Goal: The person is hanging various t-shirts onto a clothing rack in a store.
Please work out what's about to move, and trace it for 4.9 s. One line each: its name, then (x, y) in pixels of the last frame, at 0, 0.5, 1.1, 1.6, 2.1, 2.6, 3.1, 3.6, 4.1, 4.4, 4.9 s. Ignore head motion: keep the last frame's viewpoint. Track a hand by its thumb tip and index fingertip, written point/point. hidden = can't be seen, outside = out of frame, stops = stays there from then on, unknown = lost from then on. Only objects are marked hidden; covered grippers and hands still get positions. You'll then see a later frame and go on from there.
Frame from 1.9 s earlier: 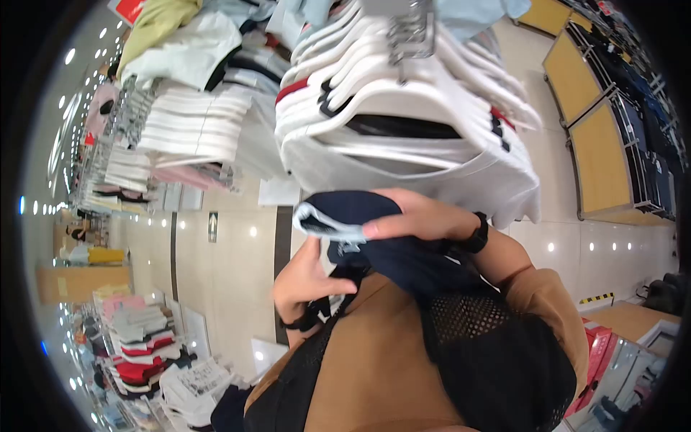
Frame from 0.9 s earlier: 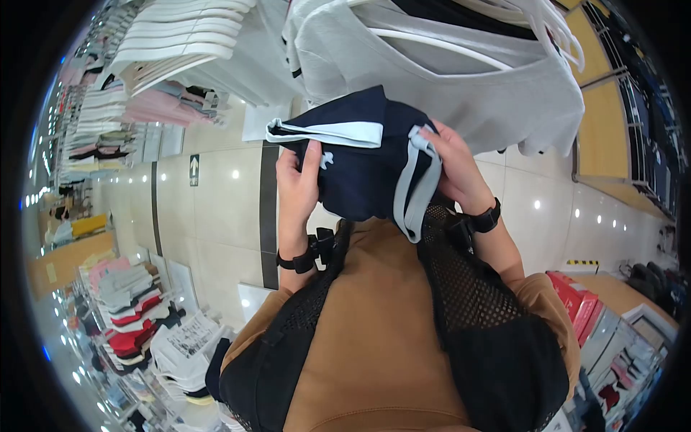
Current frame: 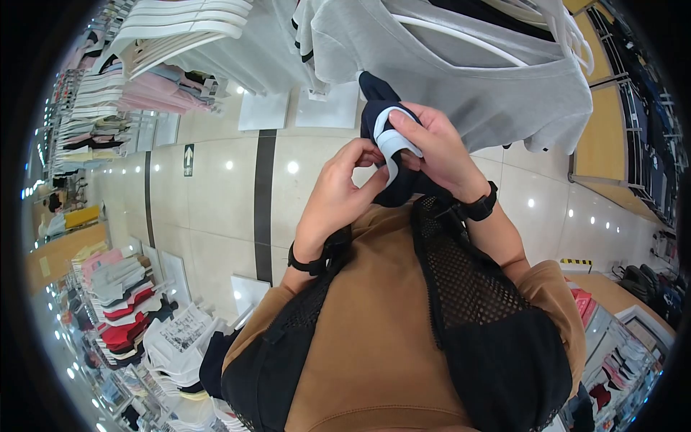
navy t-shirt with light blue trim: (383, 124) (374, 134) (359, 147) (370, 130) (380, 169) (349, 170) (316, 159) (315, 178) (319, 173) (318, 153) (316, 149)
white plastic hanger: hidden hidden hidden hidden hidden hidden hidden outside outside (607, 52) (646, 264)
left hand: (389, 171)/(380, 152) (385, 163)/(385, 158) (329, 131)/(349, 119) (365, 140)/(369, 139) (348, 157)/(350, 135) (301, 151)/(308, 140) (295, 140)/(291, 130) (286, 158)/(285, 144) (292, 155)/(292, 140) (289, 157)/(290, 135) (278, 136)/(273, 123)
right hand: (391, 111)/(376, 124) (366, 157)/(361, 137) (380, 167)/(375, 133) (410, 111)/(397, 96) (370, 209)/(352, 205) (419, 177)/(410, 165) unknown

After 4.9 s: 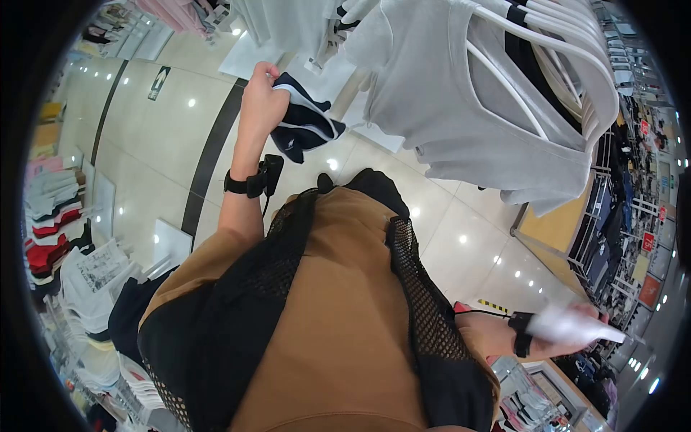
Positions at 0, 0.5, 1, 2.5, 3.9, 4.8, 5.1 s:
navy t-shirt with light blue trim: (304, 119) (311, 118) (295, 112) (303, 72) (287, 129) (332, 152) (331, 153)
white plastic hanger: (578, 327) (397, 166) (354, 155) (347, 126) (309, 93) (368, 114) (368, 116)
left hand: (273, 89)/(275, 74) (285, 93)/(283, 94) (270, 89)/(263, 77) (323, 116)/(337, 77) (273, 91)/(253, 89) (315, 110)/(297, 94) (322, 118)/(297, 104)
right hand: (595, 323)/(604, 317) (461, 209)/(469, 189) (389, 192)/(391, 174) (354, 149)/(354, 130) (350, 155)/(358, 145) (365, 150)/(374, 142) (371, 174)/(379, 157)

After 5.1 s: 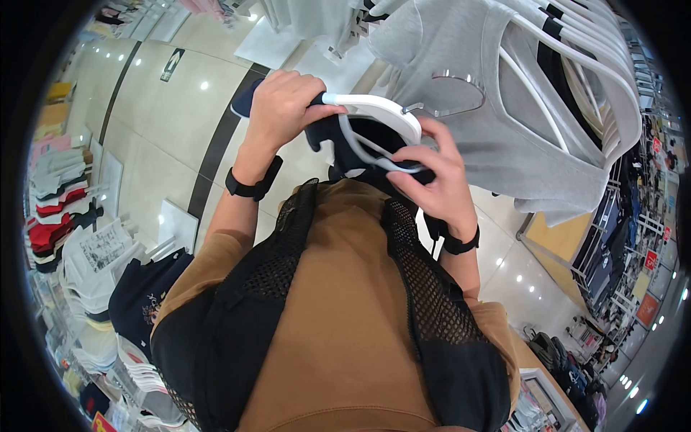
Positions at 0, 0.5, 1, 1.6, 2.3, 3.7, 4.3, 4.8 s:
navy t-shirt with light blue trim: (351, 146) (356, 128) (370, 138) (381, 136) (369, 146) (398, 146) (398, 160) (429, 151)
white plastic hanger: (391, 111) (383, 105) (399, 104) (402, 105) (388, 115) (436, 105) (422, 136) (471, 145)
left hand: (342, 109)/(318, 93) (353, 102)/(331, 89) (372, 105)/(345, 95) (362, 102)/(347, 93) (354, 114)/(340, 105) (369, 99)/(341, 85) (373, 106)/(357, 85) (348, 26)/(347, 40)
right hand: (390, 170)/(399, 154) (408, 140)/(413, 133) (433, 139)/(464, 114) (450, 144)/(442, 153) (423, 154)/(435, 151) (479, 168)/(485, 166) (465, 159)/(474, 152) (510, 178)/(514, 174)

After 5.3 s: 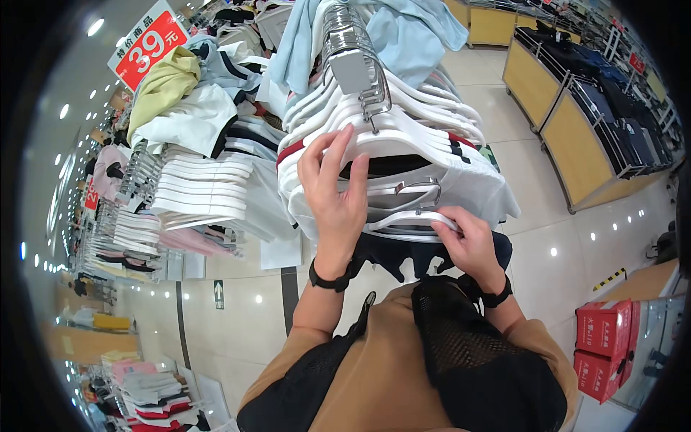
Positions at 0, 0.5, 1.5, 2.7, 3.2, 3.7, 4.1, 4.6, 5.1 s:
navy t-shirt with light blue trim: (410, 254) (418, 236) (388, 233) (402, 224) stops
white plastic hanger: (416, 219) (431, 190) (368, 151) (374, 149) stops
light blue t-shirt: (399, 32) (399, 32) (399, 32) (388, 26) (397, 26) (434, 14) (421, 51) (437, 45) (461, 41)
left hand: (358, 150)/(348, 127) (357, 126)/(348, 111) (358, 159)/(337, 129) (293, 38)/(277, 18) (278, 27)/(270, 15) outside outside outside outside
right hand: (434, 221)/(438, 214) (452, 192)/(456, 176) (399, 163)/(400, 139) (420, 16)/outside outside outside (430, 51)/(422, 39) (455, 22)/outside (457, 13)/outside

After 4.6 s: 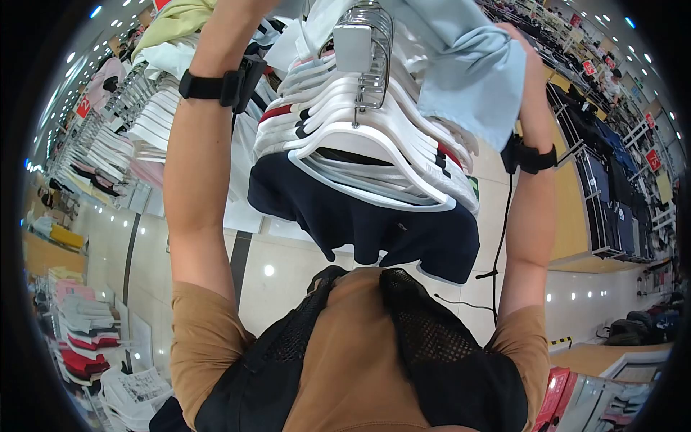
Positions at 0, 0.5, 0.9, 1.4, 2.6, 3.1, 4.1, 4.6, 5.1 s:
light blue t-shirt: (464, 59) (491, 63) (559, 69) (349, 280) (314, 268) (294, 248) (312, 266) (291, 258) (287, 272)
right hand: (492, 46)/(491, 20) (498, 36)/(503, 16) (579, 55)/(598, 41) (552, 295)/(556, 273) (354, 252)/(329, 229) (324, 254)/(318, 246) (318, 249)/(309, 235) (327, 297)/(317, 296) (338, 290)/(333, 291)

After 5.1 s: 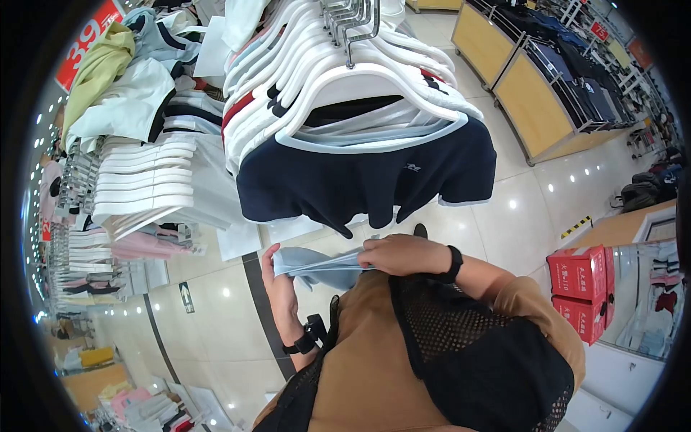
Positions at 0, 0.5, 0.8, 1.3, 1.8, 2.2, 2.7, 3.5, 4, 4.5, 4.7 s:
light blue t-shirt: (318, 267) (304, 265) (305, 270) (325, 271) (312, 265) (297, 257) (291, 257) (282, 270) (286, 270) (282, 259) (283, 256)
white plastic hanger: hidden hidden hidden (397, 42) (447, 33) (510, 51) (483, 227) (326, 241) (311, 251) (295, 251) (294, 245)
left hand: (284, 258)/(283, 245) (282, 241)/(274, 242) (281, 246)/(275, 247) (295, 246)/(288, 240) (293, 244)/(286, 241) (272, 240)/(275, 253) (264, 241)/(270, 240) (246, 254)/(248, 246) (242, 255)/(247, 251) (245, 239)/(241, 239) (259, 241)/(248, 237)
right hand: (378, 259)/(372, 262) (439, 36)/(434, 29) (403, 53)/(401, 46) (415, 45)/(413, 47) (491, 37)/(478, 25) (601, 125)/(596, 107) (559, 199)/(555, 191) (387, 260)/(373, 247) (375, 261)/(359, 247) (348, 260)/(333, 248) (343, 256)/(328, 244)

